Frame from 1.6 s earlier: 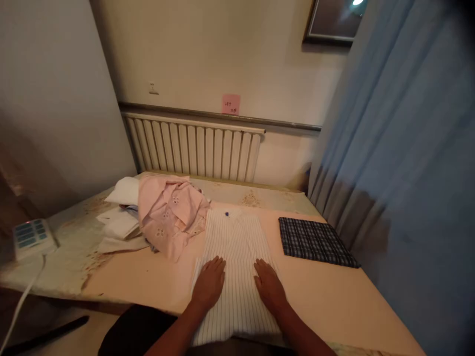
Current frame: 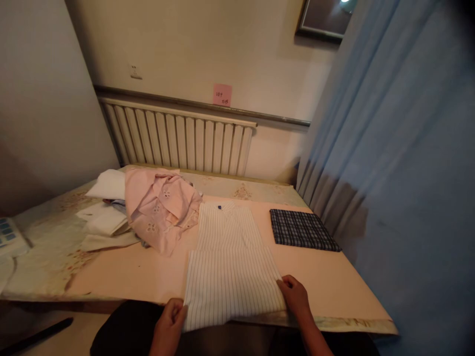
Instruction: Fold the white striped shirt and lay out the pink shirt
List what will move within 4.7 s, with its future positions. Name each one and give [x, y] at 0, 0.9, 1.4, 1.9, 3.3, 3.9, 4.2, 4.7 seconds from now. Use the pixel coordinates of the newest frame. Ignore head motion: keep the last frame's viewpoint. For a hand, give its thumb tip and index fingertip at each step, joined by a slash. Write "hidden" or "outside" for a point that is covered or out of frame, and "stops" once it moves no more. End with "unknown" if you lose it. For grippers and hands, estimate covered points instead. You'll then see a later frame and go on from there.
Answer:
left hand: [187, 304]/[182, 313] [185, 298]/[183, 302] unknown
right hand: [280, 280]/[284, 289] [279, 281]/[278, 286] [269, 258]/[268, 262] [266, 257]/[265, 255] [248, 264]/[245, 252] [246, 269]/[244, 258] [244, 287]/[240, 270] [273, 293]/[269, 278]

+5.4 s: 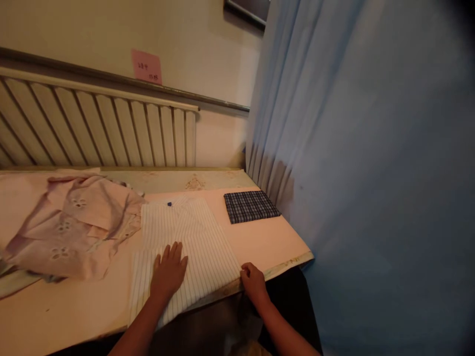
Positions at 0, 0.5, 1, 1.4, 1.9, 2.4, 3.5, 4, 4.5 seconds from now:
white striped shirt: [186, 255] [188, 254] [188, 253] [183, 251] [183, 251] [183, 251] [183, 251] [181, 257] [187, 265]
left hand: [184, 259]/[180, 244] [184, 259]/[180, 244] [184, 259]/[180, 244] [184, 259]/[181, 245] [190, 264]/[188, 250] [195, 269]/[192, 255] [137, 340]/[163, 299] [131, 330]/[145, 308] [113, 326]/[121, 318]
right hand: [245, 271]/[241, 269] [240, 267]/[239, 263] [241, 265]/[237, 258] [220, 261]/[217, 250] [210, 264]/[206, 252] [210, 265]/[207, 252] [236, 281]/[223, 270] [238, 263]/[230, 260] [253, 257]/[251, 263]

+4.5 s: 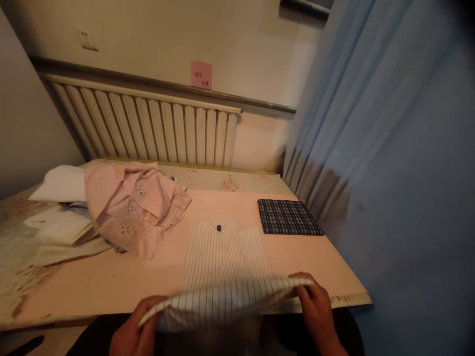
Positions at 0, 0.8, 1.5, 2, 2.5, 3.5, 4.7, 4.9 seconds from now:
white striped shirt: [226, 274] [224, 248] stops
left hand: [158, 311]/[164, 303] [188, 237]/[188, 242] [182, 275]/[180, 275] [175, 275]/[174, 273] [229, 252]/[229, 240] [206, 257]/[201, 243] [197, 259]/[194, 246] [197, 260]/[195, 246]
right hand: [296, 282]/[292, 287] [257, 235]/[256, 238] [268, 258]/[266, 250] [267, 259]/[265, 251] [267, 258]/[264, 251] [266, 260]/[264, 253] [234, 245]/[235, 235] [242, 245]/[243, 235]

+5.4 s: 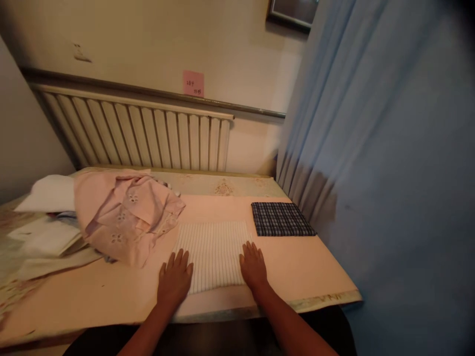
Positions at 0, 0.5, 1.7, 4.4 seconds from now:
white striped shirt: [215, 256] [215, 256] [215, 256] [282, 210]
left hand: [189, 266]/[187, 253] [224, 249]/[223, 237] [213, 250]/[211, 236] [262, 210]/[262, 207]
right hand: [243, 256]/[243, 245] [244, 255]/[244, 244] [244, 255]/[244, 244] [304, 208]/[302, 205]

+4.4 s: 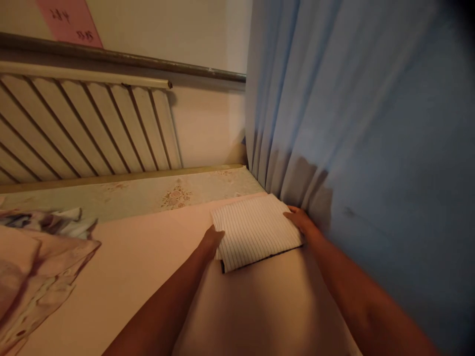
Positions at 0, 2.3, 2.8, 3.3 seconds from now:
white striped shirt: [255, 230] [248, 248] stops
pink shirt: [37, 272] hidden hidden outside
right hand: [285, 213]/[282, 207] outside/[185, 336] [189, 352]/[186, 333] [185, 355]/[185, 333]

